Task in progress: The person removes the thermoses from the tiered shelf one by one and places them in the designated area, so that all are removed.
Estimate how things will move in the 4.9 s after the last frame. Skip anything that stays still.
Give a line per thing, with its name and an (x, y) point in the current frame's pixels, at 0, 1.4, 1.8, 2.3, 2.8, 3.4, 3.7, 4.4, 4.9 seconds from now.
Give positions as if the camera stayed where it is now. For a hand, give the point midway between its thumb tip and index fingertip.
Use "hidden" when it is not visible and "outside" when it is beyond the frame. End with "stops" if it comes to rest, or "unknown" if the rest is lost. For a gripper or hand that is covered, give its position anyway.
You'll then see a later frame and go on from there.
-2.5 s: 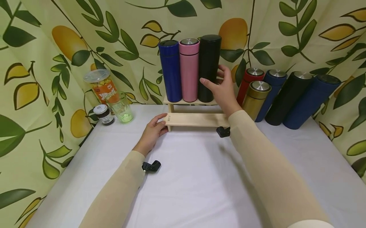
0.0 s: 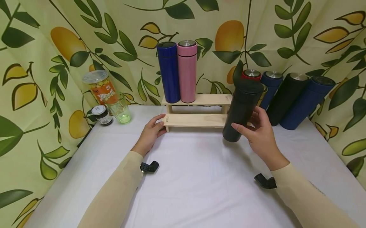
black thermos with black lid: (241, 111) (275, 111) (271, 110) stops
right hand: (243, 114) (278, 113) (274, 112) (273, 112) (273, 113) (287, 105) (298, 100) (257, 109) (237, 107)

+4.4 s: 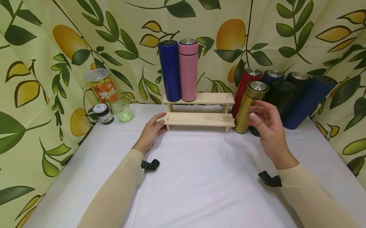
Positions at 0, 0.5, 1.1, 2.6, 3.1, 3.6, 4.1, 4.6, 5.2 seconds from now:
pink thermos: (188, 70) (188, 70) (188, 70) (188, 70) (194, 72) (205, 81) (216, 99) (236, 110) (266, 112)
right hand: (258, 108) (238, 106) (219, 93) (191, 71) (196, 74) (206, 84) (219, 102) (238, 113) (266, 118)

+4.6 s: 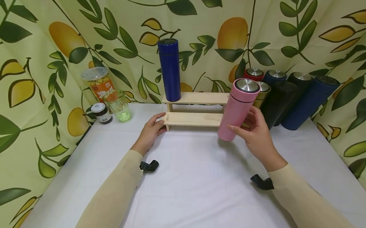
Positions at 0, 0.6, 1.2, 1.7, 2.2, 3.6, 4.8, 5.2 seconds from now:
pink thermos: (237, 110) (267, 113) (290, 111) (310, 109) (301, 115) (296, 114) stops
right hand: (239, 114) (268, 119) (293, 117) (311, 114) (303, 119) (296, 118) (326, 109) (323, 106)

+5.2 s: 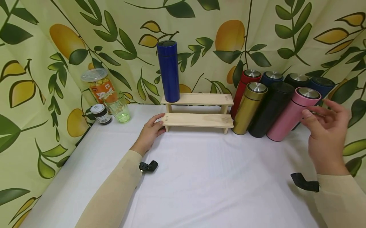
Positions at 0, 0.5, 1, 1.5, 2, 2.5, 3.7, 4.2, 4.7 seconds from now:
glossy royal blue thermos: (169, 72) (169, 72) (169, 72) (169, 72) (169, 72) (169, 72) (170, 71) (176, 77) (185, 86)
right hand: (319, 106) (291, 111) (260, 113) (222, 109) (199, 96) (183, 86) (173, 72) (179, 78) (188, 90)

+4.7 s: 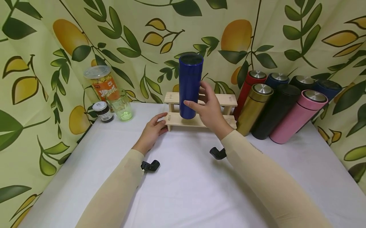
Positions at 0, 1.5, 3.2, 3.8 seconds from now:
glossy royal blue thermos: (189, 86) (257, 117) hidden (333, 118)
right hand: (192, 89) (258, 121) unknown

